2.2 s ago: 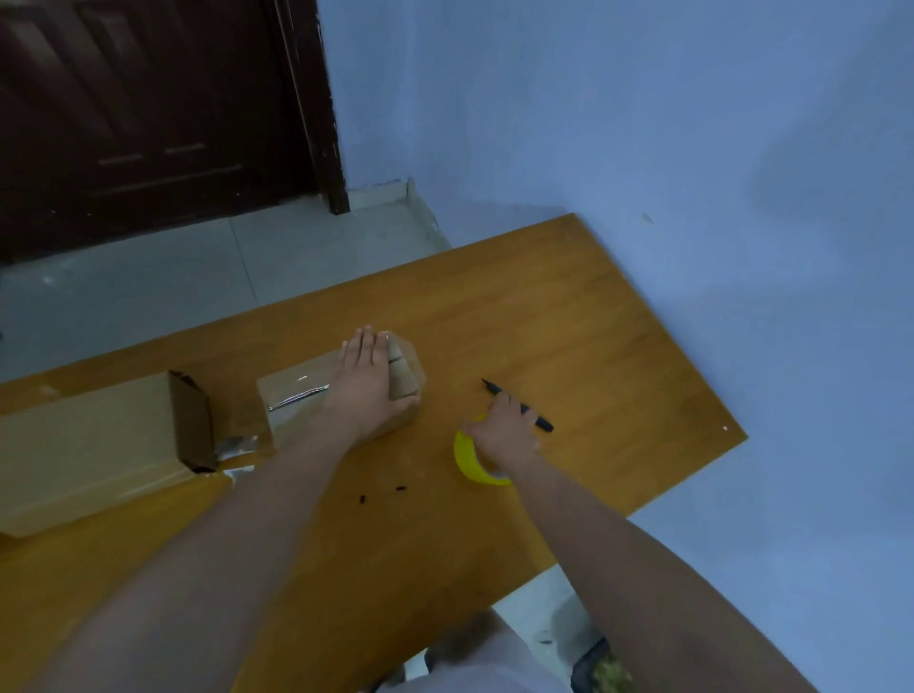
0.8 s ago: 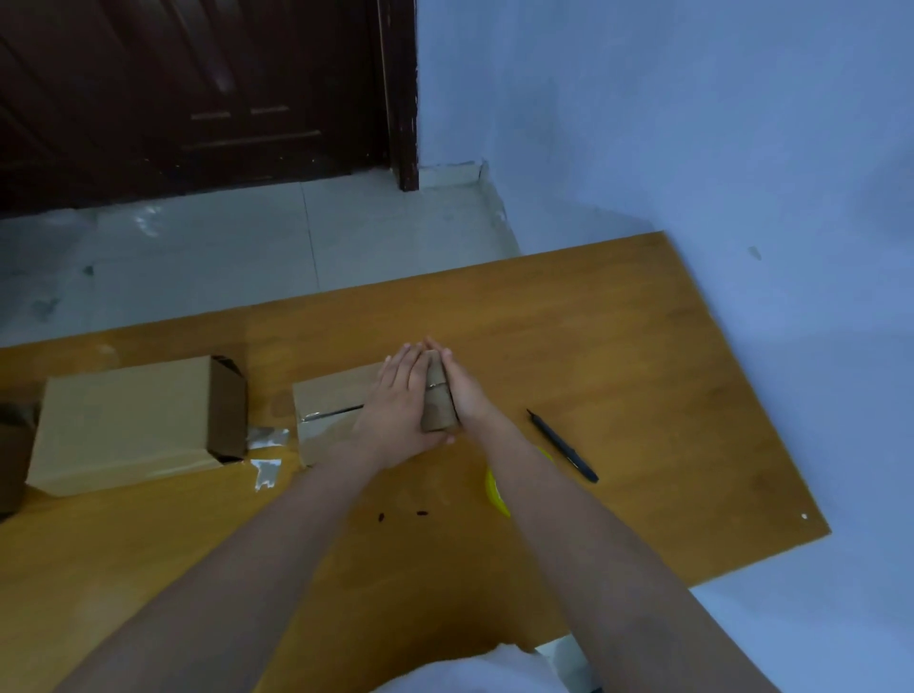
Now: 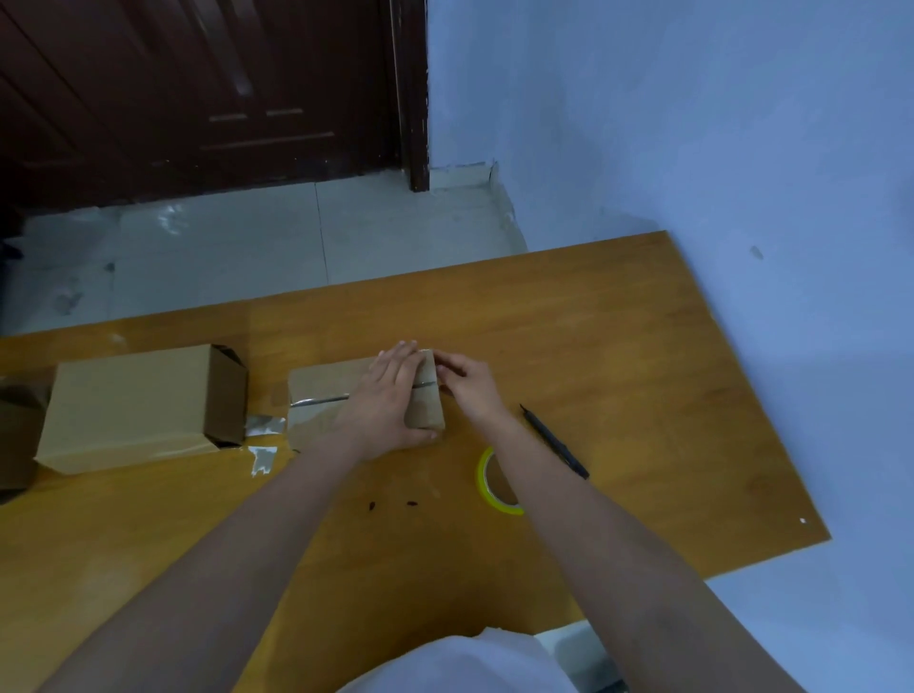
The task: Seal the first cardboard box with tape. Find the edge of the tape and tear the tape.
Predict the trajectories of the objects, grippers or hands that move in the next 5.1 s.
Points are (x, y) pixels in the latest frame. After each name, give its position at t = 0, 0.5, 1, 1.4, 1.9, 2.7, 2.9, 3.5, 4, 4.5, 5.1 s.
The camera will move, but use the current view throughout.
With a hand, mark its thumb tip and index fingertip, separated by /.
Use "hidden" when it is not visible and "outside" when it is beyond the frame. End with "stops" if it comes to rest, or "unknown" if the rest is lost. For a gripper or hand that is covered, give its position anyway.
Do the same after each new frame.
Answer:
small taped cardboard box: (364, 404) (364, 404) (361, 405) (353, 418) (358, 446) (313, 436) (293, 455) stops
yellow tape roll: (507, 480) (507, 480) (507, 480) (507, 480) (507, 480) (508, 482) (486, 437) (420, 379) (351, 359) (278, 322) (143, 315)
left hand: (441, 429)/(421, 343) (436, 445)/(419, 336) (309, 397)/(280, 386) (299, 397)/(292, 387) (352, 372)/(369, 352) (375, 418)/(337, 357) (418, 410)/(384, 352) (431, 402)/(396, 339) (367, 332)/(356, 318) (322, 296)/(302, 271) (332, 319)/(280, 226)
right hand: (437, 368)/(426, 355) (443, 409)/(432, 385) (430, 354)/(437, 335) (411, 384)/(420, 355) (381, 419)/(416, 379) (523, 449)/(513, 430) (511, 418)/(510, 413) (456, 379)/(459, 381) (421, 315)/(437, 348) (382, 286)/(392, 285) (259, 280)/(281, 257)

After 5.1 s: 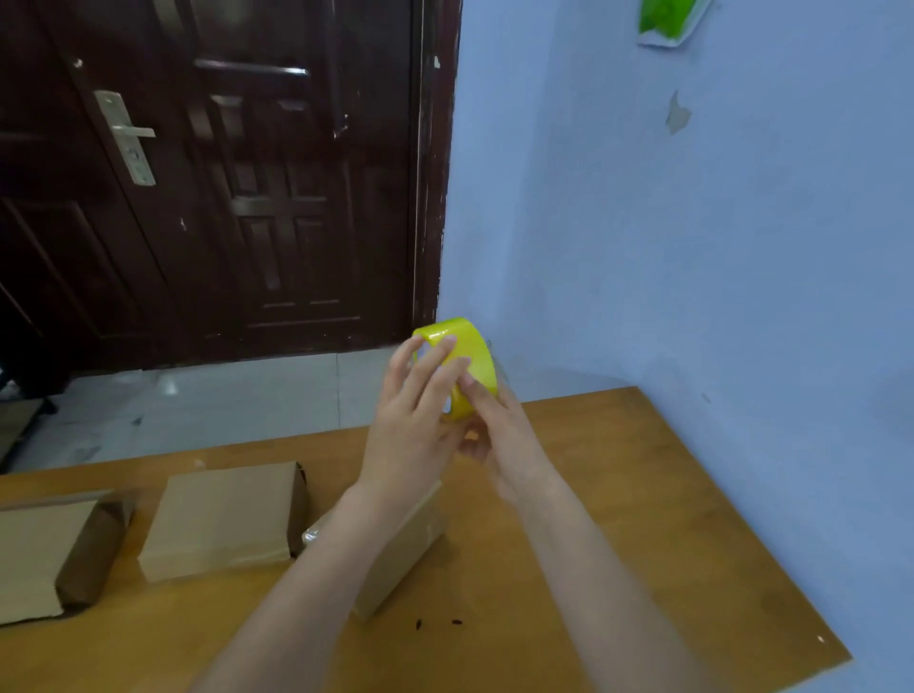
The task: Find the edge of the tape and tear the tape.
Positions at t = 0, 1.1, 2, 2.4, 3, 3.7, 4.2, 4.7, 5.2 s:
yellow tape roll: (456, 369) (351, 374) (350, 400) (380, 422) (377, 445) (391, 423) (404, 424) (410, 427) (400, 430)
left hand: (471, 400)/(461, 350) (445, 440)/(362, 270) (406, 426)/(357, 306) (418, 394)/(384, 356) (443, 491)/(421, 360) (451, 470)/(407, 356) (453, 465)/(415, 360) (457, 470)/(427, 363) (447, 466)/(418, 354)
right hand: (447, 375)/(439, 371) (425, 403)/(403, 368) (418, 407)/(393, 369) (424, 433)/(393, 401) (436, 424)/(391, 400) (442, 436)/(417, 384) (447, 437)/(420, 395) (454, 445)/(422, 424) (446, 452)/(419, 401)

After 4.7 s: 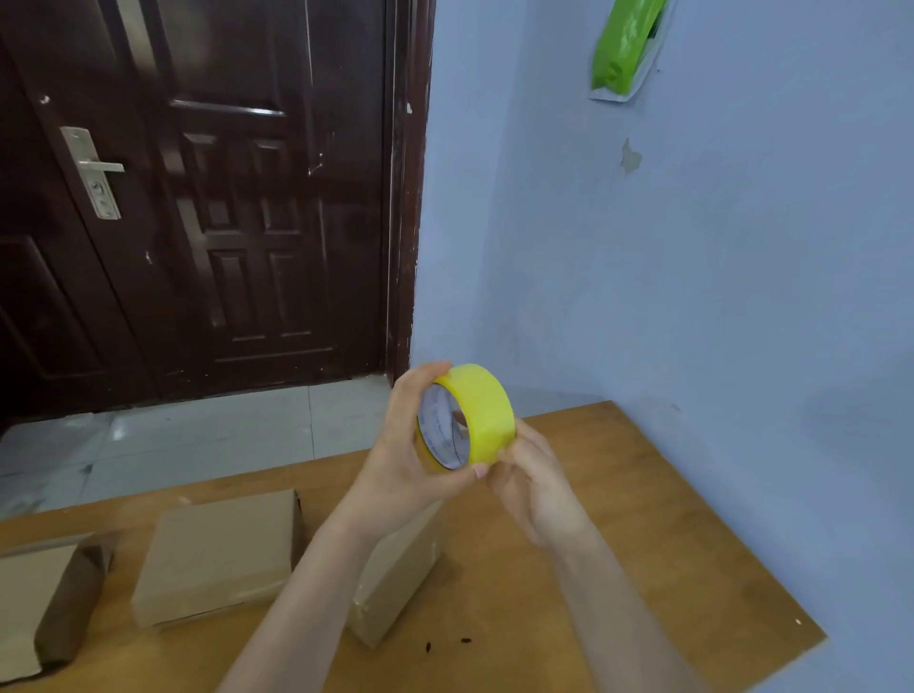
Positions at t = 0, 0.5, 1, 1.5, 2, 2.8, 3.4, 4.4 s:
yellow tape roll: (464, 419) (458, 421) (459, 425) (458, 423) (450, 425) (451, 429) (460, 420) (482, 433)
left hand: (486, 468)/(451, 372) (482, 463)/(444, 363) (469, 485)/(465, 378) (465, 435)/(446, 365) (472, 447)/(445, 370) (454, 445)/(438, 387) (479, 468)/(443, 373) (494, 497)/(474, 386)
right hand: (481, 446)/(454, 426) (474, 452)/(443, 408) (485, 436)/(444, 424) (476, 453)/(437, 427) (468, 454)/(433, 434) (470, 463)/(429, 424) (477, 445)/(459, 454) (504, 455)/(473, 450)

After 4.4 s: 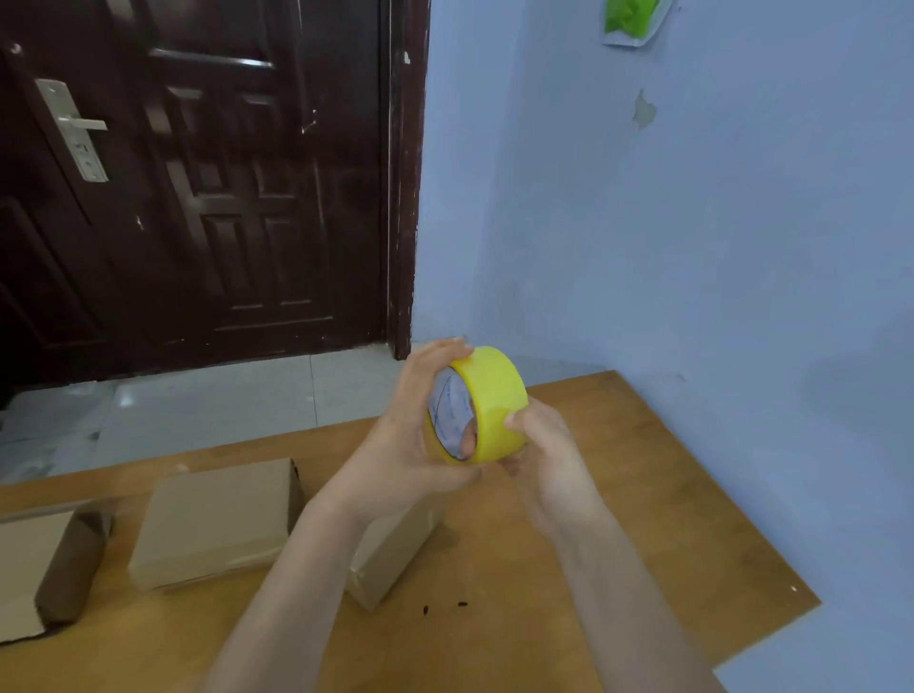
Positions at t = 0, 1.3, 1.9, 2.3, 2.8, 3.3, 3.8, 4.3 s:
yellow tape roll: (476, 404) (591, 459) (611, 412) (617, 404) (627, 405) (634, 388) (649, 402) (636, 392)
left hand: (488, 470)/(468, 354) (597, 508)/(603, 422) (637, 459)/(589, 360) (619, 406)/(602, 361) (625, 406)/(613, 357) (638, 442)/(614, 343) (629, 458)/(648, 362) (656, 417)/(612, 343)
right hand: (498, 428)/(466, 422) (597, 445)/(585, 461) (627, 456)/(587, 413) (640, 459)/(610, 438) (627, 466)/(624, 417) (645, 439)/(616, 402) (667, 399)/(633, 417) (642, 425)/(603, 420)

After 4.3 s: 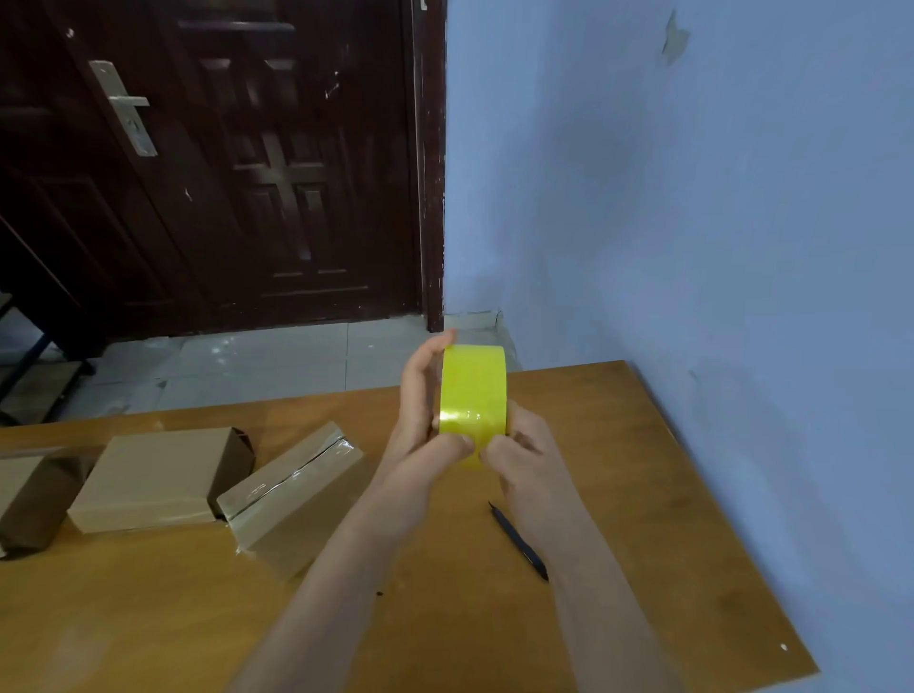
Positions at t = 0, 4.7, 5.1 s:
yellow tape roll: (473, 403) (273, 378) (274, 376)
right hand: (464, 445)/(438, 432) (287, 395)/(274, 346) (287, 388)/(276, 348)

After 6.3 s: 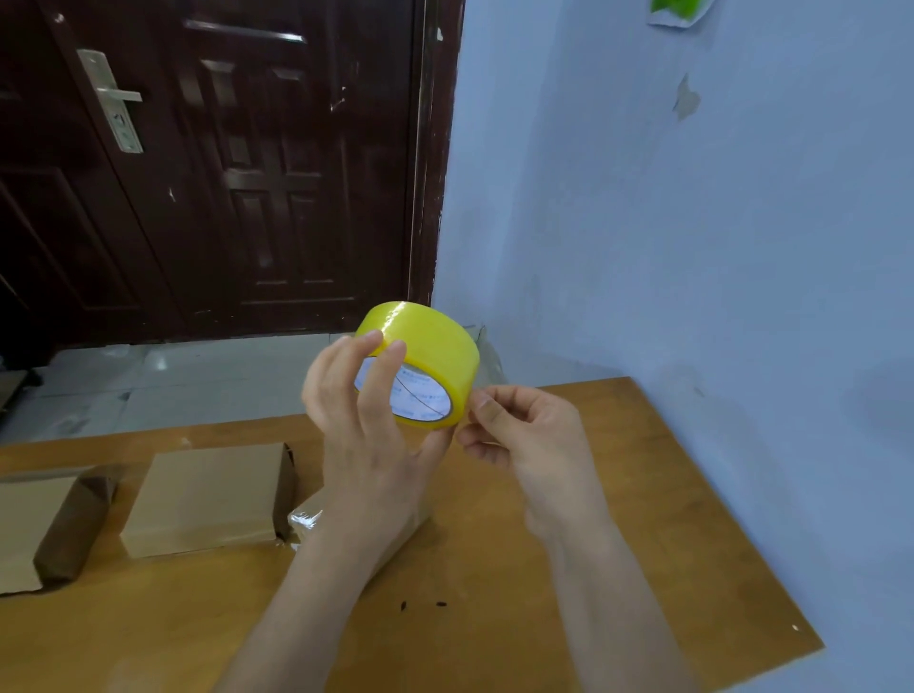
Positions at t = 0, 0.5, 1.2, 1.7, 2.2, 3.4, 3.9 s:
yellow tape roll: (416, 364) (412, 370) (411, 375) (421, 386) (413, 385) (432, 389) (436, 385)
left hand: (445, 400)/(395, 336) (438, 403)/(388, 342) (438, 405)/(392, 356) (466, 420)/(411, 335) (460, 416)/(405, 337) (475, 422)/(415, 343) (476, 430)/(439, 341)
right hand: (469, 393)/(461, 403) (457, 399)/(452, 414) (455, 408)/(452, 425) (476, 402)/(473, 419) (460, 374)/(463, 413) (474, 400)/(478, 415) (478, 384)/(480, 416)

